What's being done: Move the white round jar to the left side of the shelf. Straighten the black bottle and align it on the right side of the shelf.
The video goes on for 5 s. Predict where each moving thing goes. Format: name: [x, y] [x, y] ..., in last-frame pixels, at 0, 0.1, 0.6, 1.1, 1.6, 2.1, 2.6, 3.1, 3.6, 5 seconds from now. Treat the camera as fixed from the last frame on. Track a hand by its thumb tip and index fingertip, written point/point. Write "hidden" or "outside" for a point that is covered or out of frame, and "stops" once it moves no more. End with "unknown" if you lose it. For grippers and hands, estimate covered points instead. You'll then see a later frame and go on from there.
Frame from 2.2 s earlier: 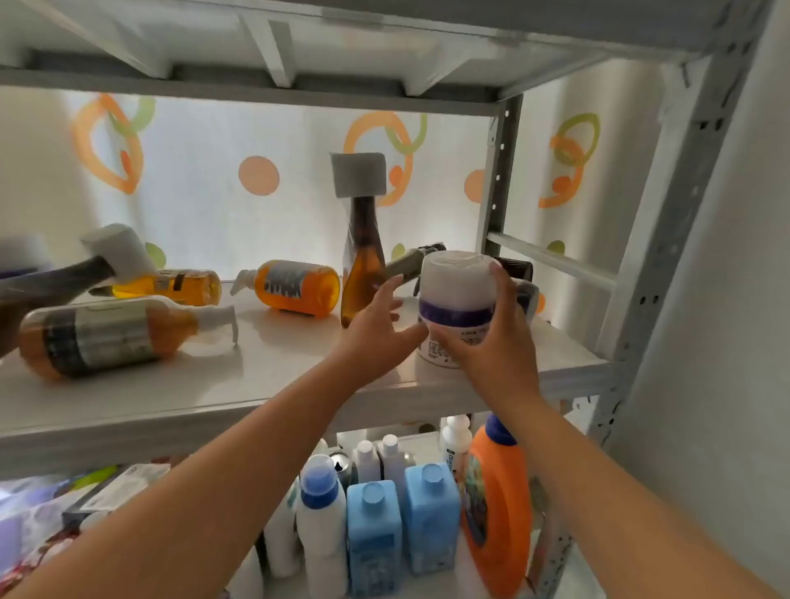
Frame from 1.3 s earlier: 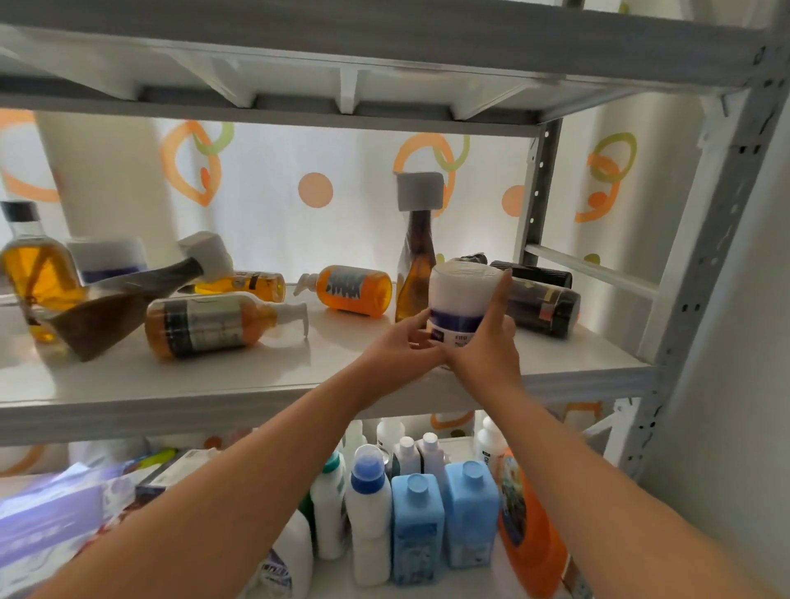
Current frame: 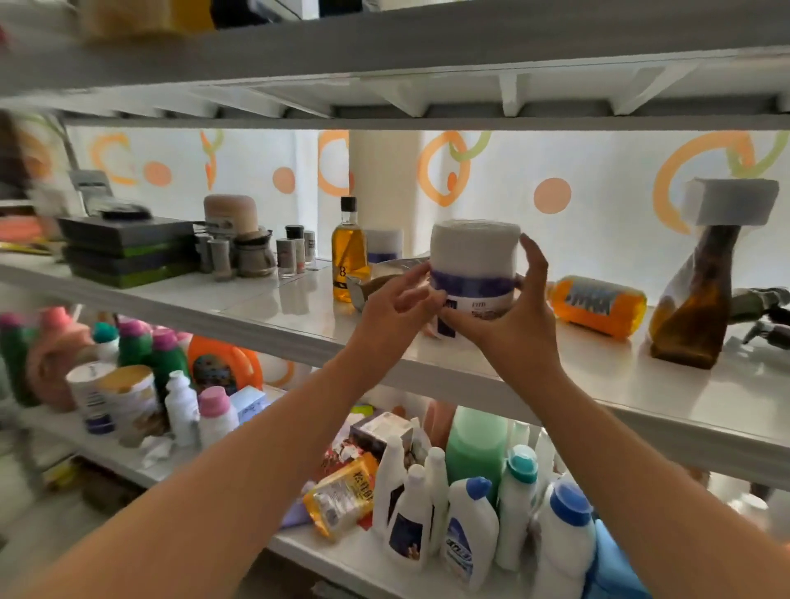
white round jar with purple band: [473, 278] [429, 278] [292, 282] [288, 279] [281, 281] [276, 280] [278, 280] [278, 280] hidden hidden
dark pump bottle with red and gold label: [778, 335] [778, 335] [778, 335] [778, 335] [778, 335] [778, 335] [778, 335] [778, 335] [778, 335] outside
left hand: [444, 290]/[439, 263] [399, 288]/[400, 259] [269, 295]/[262, 267] [286, 299]/[262, 271] [280, 301]/[255, 273] [278, 305]/[256, 276] [351, 292]/[352, 278] [529, 298]/[534, 283] [769, 354]/[774, 338] outside
right hand: [440, 305]/[521, 235] [401, 303]/[469, 231] [293, 301]/[326, 242] [298, 294]/[316, 257] [302, 302]/[308, 289] [301, 302]/[300, 285] [361, 275]/[359, 265] [557, 290]/[549, 279] outside outside

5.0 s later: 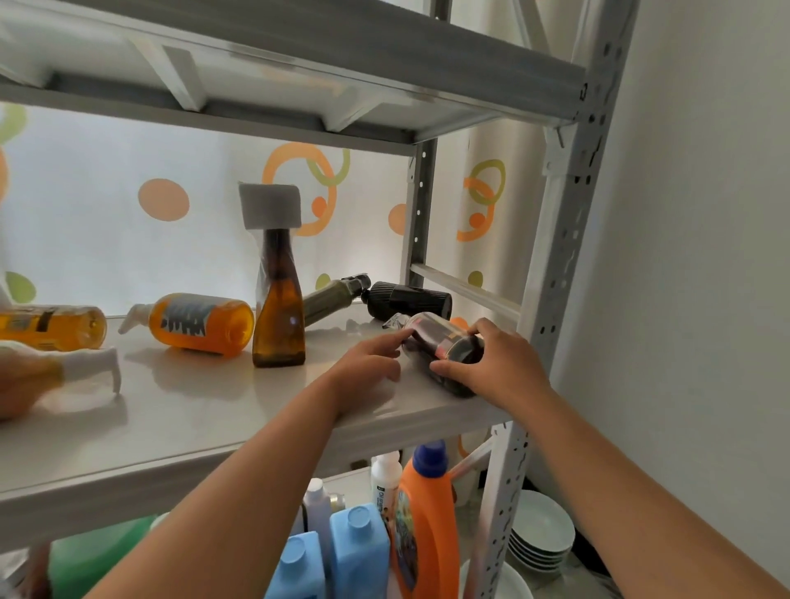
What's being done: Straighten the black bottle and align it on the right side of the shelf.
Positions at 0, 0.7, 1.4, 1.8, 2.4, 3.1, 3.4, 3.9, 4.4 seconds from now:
black ribbed bottle: [410, 301] [410, 301] [410, 301] [410, 301] [400, 300] [399, 294] [402, 296] [404, 282] [420, 293]
left hand: [393, 377]/[417, 329] [391, 373]/[414, 340] [379, 296]/[395, 285] [367, 307]/[380, 296] [374, 310]/[382, 301] [372, 312]/[383, 303] [373, 314]/[385, 304] [399, 320]/[398, 309] [405, 330]/[400, 315]
right hand: [429, 362]/[466, 335] [435, 374]/[470, 316] [425, 296]/[427, 278] [426, 299]/[423, 272] [418, 323]/[404, 282] [421, 305]/[402, 275] [414, 312]/[403, 275] [414, 289]/[409, 252] [439, 303]/[409, 270]

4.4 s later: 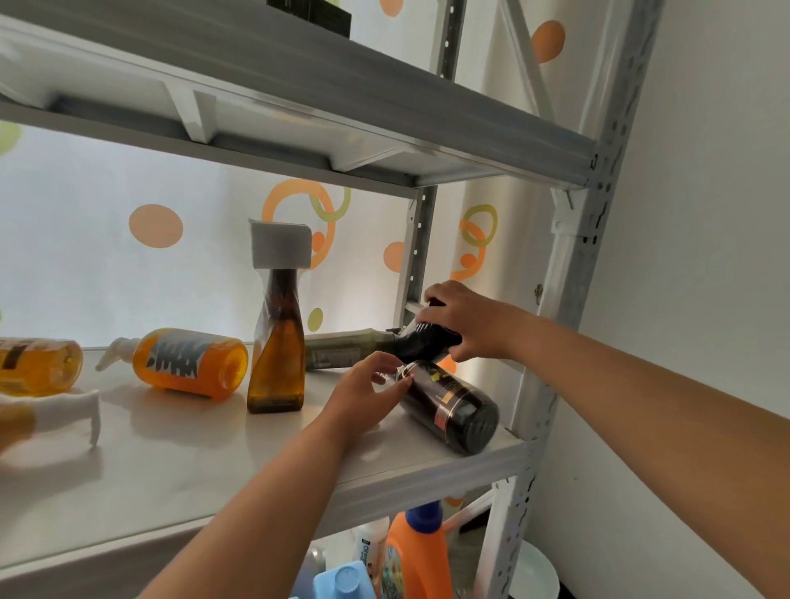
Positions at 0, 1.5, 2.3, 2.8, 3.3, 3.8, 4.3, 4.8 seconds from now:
black ribbed bottle: [428, 340] [408, 325] [384, 395] [384, 405] [394, 399] [390, 395] [391, 396] [399, 413]
left hand: [412, 377]/[406, 361] [397, 350]/[397, 363] [389, 407]/[372, 413] [393, 402]/[364, 386] [400, 408]/[366, 371] [394, 411]/[364, 376] [371, 390]/[370, 377] [363, 350]/[373, 337]
right hand: [447, 350]/[416, 315] [410, 316]/[416, 281] [396, 386]/[424, 368] [381, 450]/[403, 387] [395, 427]/[428, 390] [387, 425]/[422, 371] [379, 426]/[416, 377] [405, 332]/[404, 320]

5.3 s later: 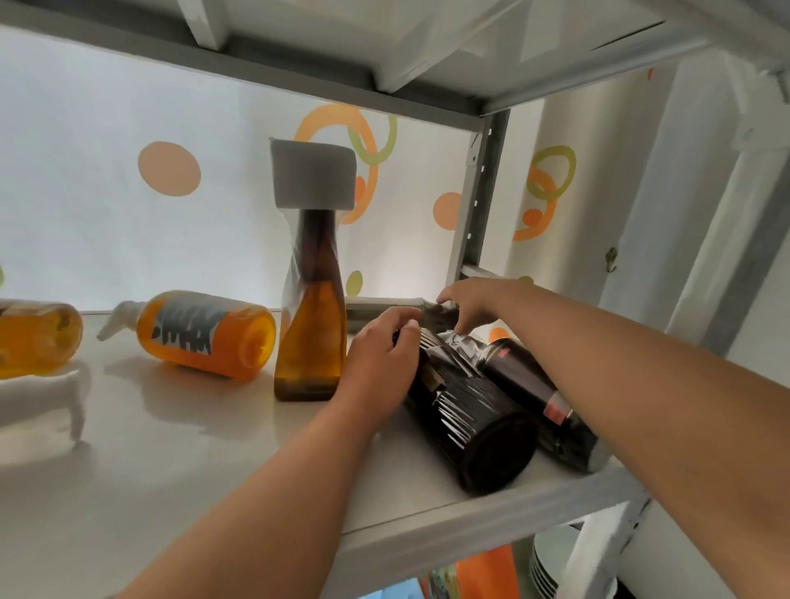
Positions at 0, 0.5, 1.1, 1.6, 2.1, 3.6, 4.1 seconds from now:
olive green pump bottle: [385, 314] [386, 316] [434, 274] [445, 236] [435, 377] [408, 457] [432, 475]
left hand: [411, 315]/[422, 302] [432, 315]/[429, 310] [426, 322]/[402, 301] [422, 331]/[403, 337] [428, 404]/[392, 333] [389, 385]/[377, 408] [415, 404]/[412, 419]
right hand: [457, 333]/[437, 297] [450, 330]/[460, 319] [445, 236]/[463, 213] [458, 161]/[483, 120] [403, 219]/[423, 204] [427, 461]/[392, 384] [442, 477]/[406, 385]

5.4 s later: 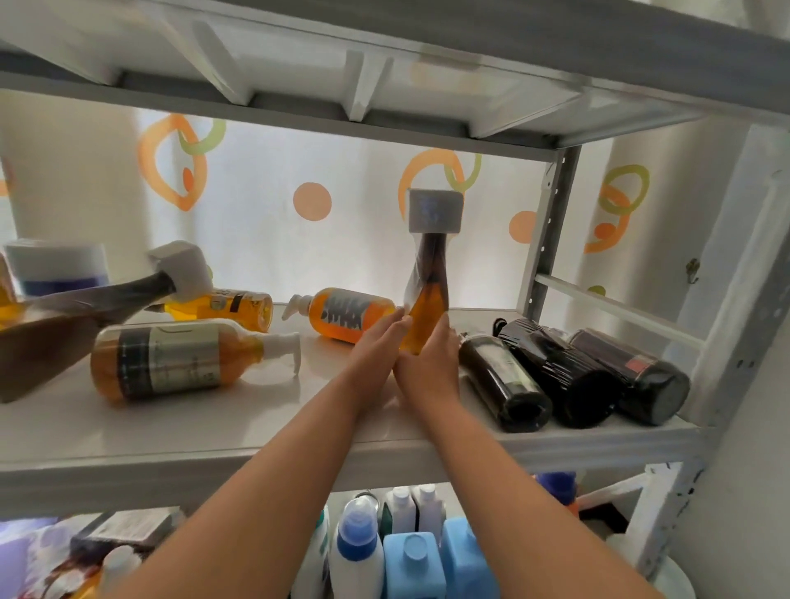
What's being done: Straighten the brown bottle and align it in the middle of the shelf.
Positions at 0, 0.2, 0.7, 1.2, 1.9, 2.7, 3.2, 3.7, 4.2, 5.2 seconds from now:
brown spray bottle with foam-wrapped top: [428, 282] [426, 284] [421, 290] [418, 289] [425, 295] [444, 307] [461, 321] [469, 323] [470, 324] [472, 329]
left hand: [410, 310]/[406, 300] [403, 305]/[409, 307] [427, 350]/[399, 307] [433, 352]/[394, 306] [416, 362]/[397, 313] [416, 340]/[420, 325] [427, 343]/[427, 348] [430, 350]/[433, 354] [431, 347]/[440, 354] [307, 273]/[329, 269]
right hand: [397, 344]/[441, 308] [403, 352]/[442, 313] [425, 364]/[421, 327] [451, 356]/[445, 331] [458, 315]/[457, 292] [487, 322]/[465, 321] [509, 337]/[485, 339] [514, 339]/[491, 343] [505, 317]/[495, 349] [361, 321]/[375, 302]

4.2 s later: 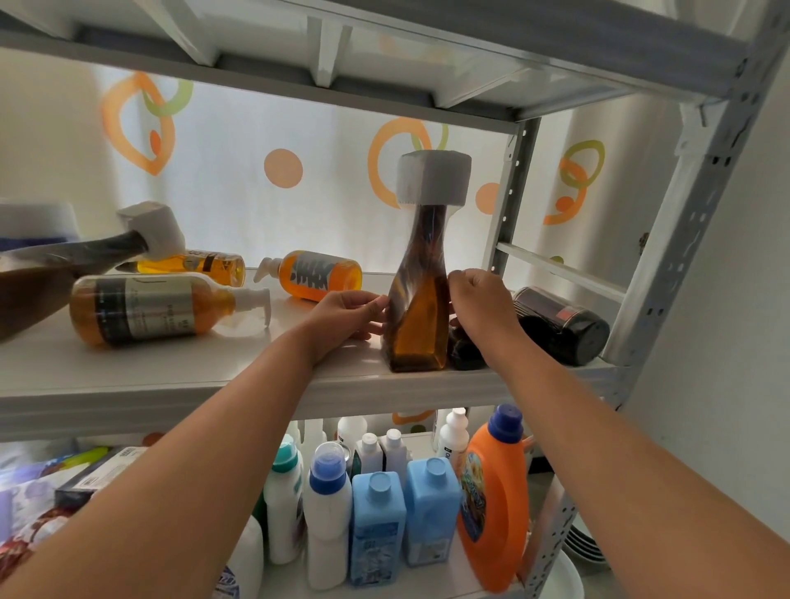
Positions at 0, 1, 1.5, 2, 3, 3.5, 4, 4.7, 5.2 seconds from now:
plastic-wrapped brown spray bottle with foam top: [56, 272] [56, 272] [56, 272] [56, 272] [70, 267] [127, 158] [270, 268] [327, 282] [332, 286]
left hand: [388, 297]/[397, 304] [275, 230]/[297, 228] [309, 249]/[323, 258] [309, 259]/[321, 258] [55, 292]/[36, 258] [142, 190]/[81, 155] [256, 262]/[266, 271] [311, 291]/[315, 265] [317, 295]/[319, 270]
right hand: [452, 268]/[444, 298] [327, 276]/[340, 260] [307, 280]/[349, 252] [309, 273]/[336, 250] [271, 266]/[269, 276] [141, 288]/[191, 211] [275, 303]/[289, 260] [330, 354]/[350, 298] [307, 331]/[356, 288]

